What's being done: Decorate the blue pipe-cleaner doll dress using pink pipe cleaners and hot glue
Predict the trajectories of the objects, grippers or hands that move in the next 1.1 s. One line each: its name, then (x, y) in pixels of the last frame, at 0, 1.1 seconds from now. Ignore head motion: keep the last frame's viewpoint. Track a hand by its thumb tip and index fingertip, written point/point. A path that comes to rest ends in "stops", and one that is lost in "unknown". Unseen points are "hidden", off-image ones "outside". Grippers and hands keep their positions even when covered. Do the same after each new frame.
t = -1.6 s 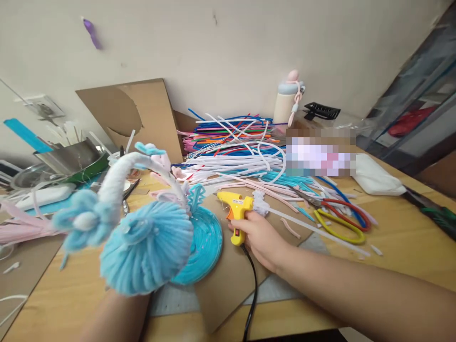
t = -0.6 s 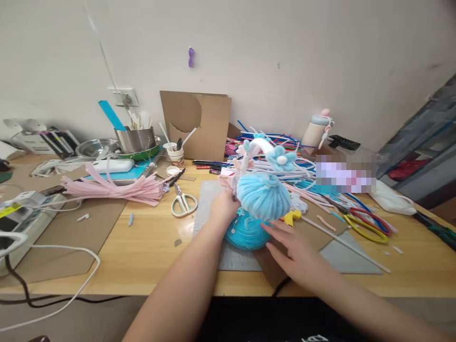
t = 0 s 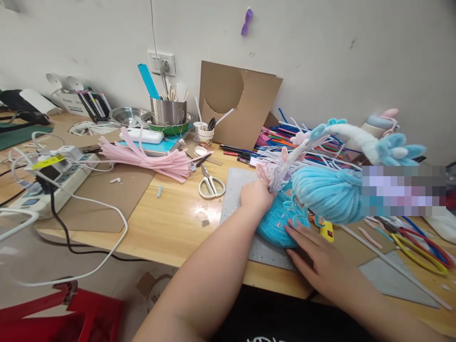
left hand: (276, 194)/(268, 190) (248, 194)/(249, 190)
right hand: (291, 251)/(282, 228) (301, 238)/(286, 224)

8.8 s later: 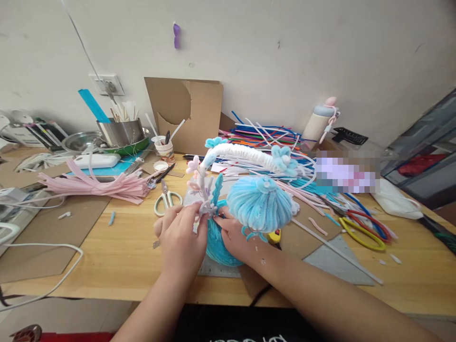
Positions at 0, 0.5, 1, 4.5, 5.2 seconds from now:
left hand: (204, 214)/(201, 206) (207, 217)/(200, 204) (174, 213)/(171, 208) (191, 230)/(194, 208) (191, 229)/(197, 210)

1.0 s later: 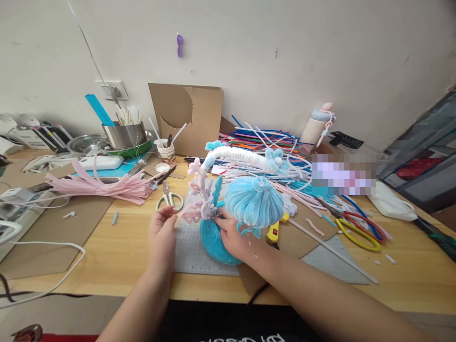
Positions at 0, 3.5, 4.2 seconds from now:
left hand: (176, 213)/(173, 208) (192, 230)/(195, 208) (192, 228)/(197, 210)
right hand: (222, 226)/(210, 219) (232, 225)/(221, 220) (230, 233)/(220, 229)

